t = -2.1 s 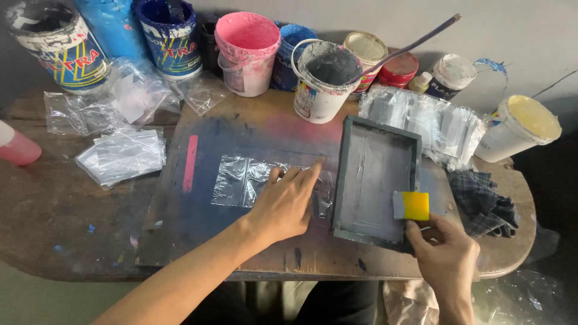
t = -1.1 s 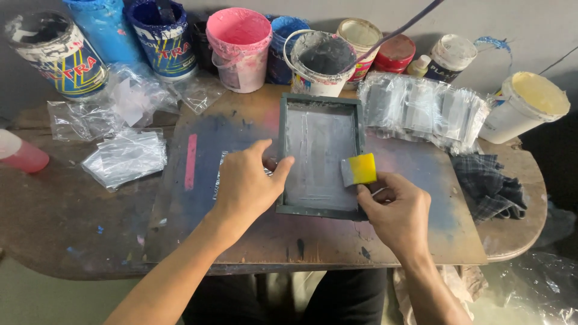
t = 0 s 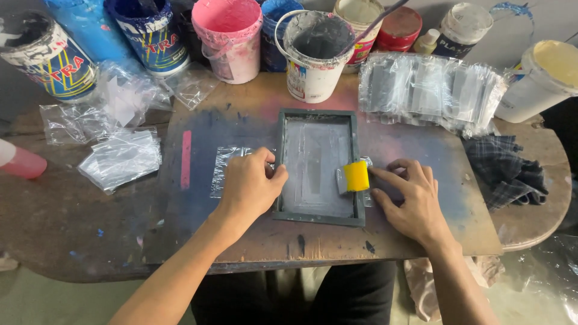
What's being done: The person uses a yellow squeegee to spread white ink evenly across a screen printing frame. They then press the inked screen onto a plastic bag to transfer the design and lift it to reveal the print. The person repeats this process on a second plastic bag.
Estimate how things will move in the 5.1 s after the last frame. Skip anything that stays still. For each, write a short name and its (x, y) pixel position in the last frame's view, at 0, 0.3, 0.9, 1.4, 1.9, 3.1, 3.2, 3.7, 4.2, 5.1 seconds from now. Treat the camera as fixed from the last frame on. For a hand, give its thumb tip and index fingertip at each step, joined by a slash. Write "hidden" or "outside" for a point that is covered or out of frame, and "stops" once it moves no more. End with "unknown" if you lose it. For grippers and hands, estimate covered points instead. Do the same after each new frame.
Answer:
yellow squeegee: (353, 177) (353, 177) (353, 177) (353, 177) (353, 177) (353, 177) (353, 177) (331, 187) (293, 161) (281, 155)
left hand: (281, 168)/(273, 166) (282, 170)/(274, 166) (283, 171)/(277, 166) (284, 171)/(276, 166) (284, 173)/(276, 170) (284, 169)/(273, 171) (285, 162)/(269, 166) (277, 169)/(280, 147) stops
right hand: (376, 191)/(374, 170) (377, 193)/(376, 170) (377, 193)/(375, 170) (376, 192)/(375, 170) (377, 194)/(374, 170) (377, 193)/(375, 169) (380, 193)/(378, 167) (357, 178)/(368, 183) (322, 145)/(336, 149) (323, 145)/(319, 148)

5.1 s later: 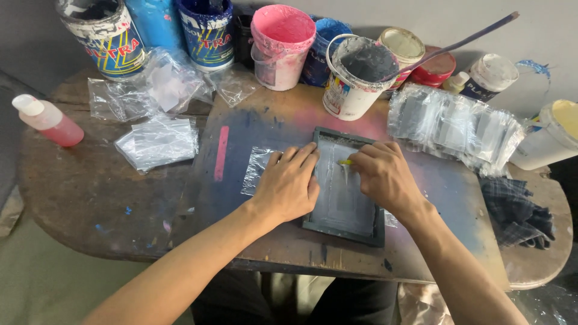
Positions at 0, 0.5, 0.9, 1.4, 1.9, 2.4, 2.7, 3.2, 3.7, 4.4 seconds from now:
yellow squeegee: (346, 162) (343, 191) (344, 211) (339, 149) (334, 191) (344, 204) (351, 149) (342, 189) (350, 196) (340, 179)
right hand: (355, 161)/(351, 163) (358, 190)/(347, 197) (354, 214)/(351, 213) (342, 145)/(341, 145) (344, 186)/(333, 193) (350, 199)/(347, 203) (356, 150)/(356, 148) (352, 188)/(346, 190) (357, 193)/(352, 192) (354, 179)/(342, 184)

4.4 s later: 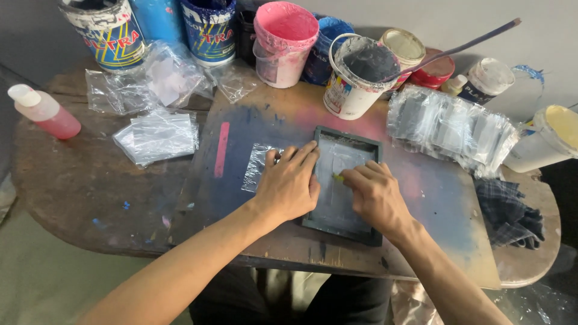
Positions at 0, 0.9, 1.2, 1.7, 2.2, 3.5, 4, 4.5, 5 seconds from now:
yellow squeegee: (339, 177) (346, 147) (340, 153) (334, 212) (352, 154) (349, 157) (330, 167) (342, 201) (346, 148)
right hand: (353, 177)/(342, 182) (349, 147)/(349, 140) (336, 151)/(336, 149) (349, 210)/(339, 214) (357, 150)/(356, 145) (354, 152)/(353, 149) (334, 166)/(330, 167) (345, 200)/(341, 200) (351, 147)/(350, 144)

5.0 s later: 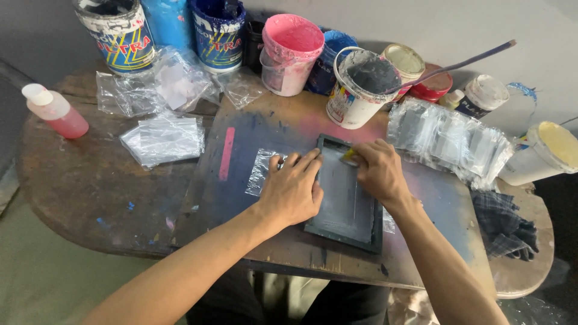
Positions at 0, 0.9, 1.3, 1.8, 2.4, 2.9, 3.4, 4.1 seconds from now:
yellow squeegee: (350, 156) (358, 174) (341, 160) (333, 215) (350, 158) (340, 187) (347, 215) (374, 202)
right hand: (354, 156)/(353, 153) (365, 170)/(364, 165) (344, 159)/(343, 157) (345, 214)/(336, 219) (354, 155)/(353, 151) (347, 186)/(343, 187) (355, 217)/(349, 211) (382, 200)/(385, 190)

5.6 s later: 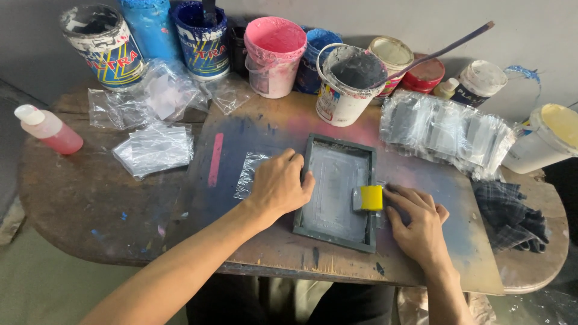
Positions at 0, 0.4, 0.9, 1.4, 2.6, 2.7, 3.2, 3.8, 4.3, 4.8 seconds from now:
dark screen printing frame: (338, 192) (339, 190) (340, 190) (339, 188) (301, 176) (297, 178) (297, 181) stops
clear plastic bag: (247, 175) (247, 175) (247, 175) (247, 175) (247, 175) (247, 175) (247, 175) (247, 175) (357, 199) (358, 200)
left hand: (311, 176)/(299, 174) (311, 175)/(300, 171) (310, 174)/(299, 172) (311, 175)/(299, 172) (265, 161)/(255, 161) (262, 162)/(253, 163) (266, 163)/(256, 160) (266, 165)/(258, 161) (266, 162)/(259, 162) (249, 177)/(257, 164)

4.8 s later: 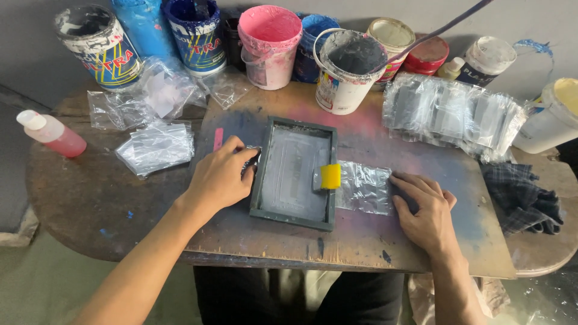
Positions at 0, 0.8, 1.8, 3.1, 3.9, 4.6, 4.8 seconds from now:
yellow squeegee: (328, 177) (328, 177) (328, 177) (283, 144) (271, 171) (275, 136) (271, 139)
clear plastic bag: (359, 187) (357, 188) (345, 188) stops
left hand: (249, 170)/(256, 156) (245, 167)/(259, 153) (240, 154)/(248, 140) (257, 155)/(266, 137) stops
right hand: (396, 199)/(391, 179) (396, 199)/(391, 179) (412, 189)/(410, 167) (306, 144)/(310, 140) (303, 171)/(303, 177) (304, 133)/(302, 129) (299, 135)/(297, 140)

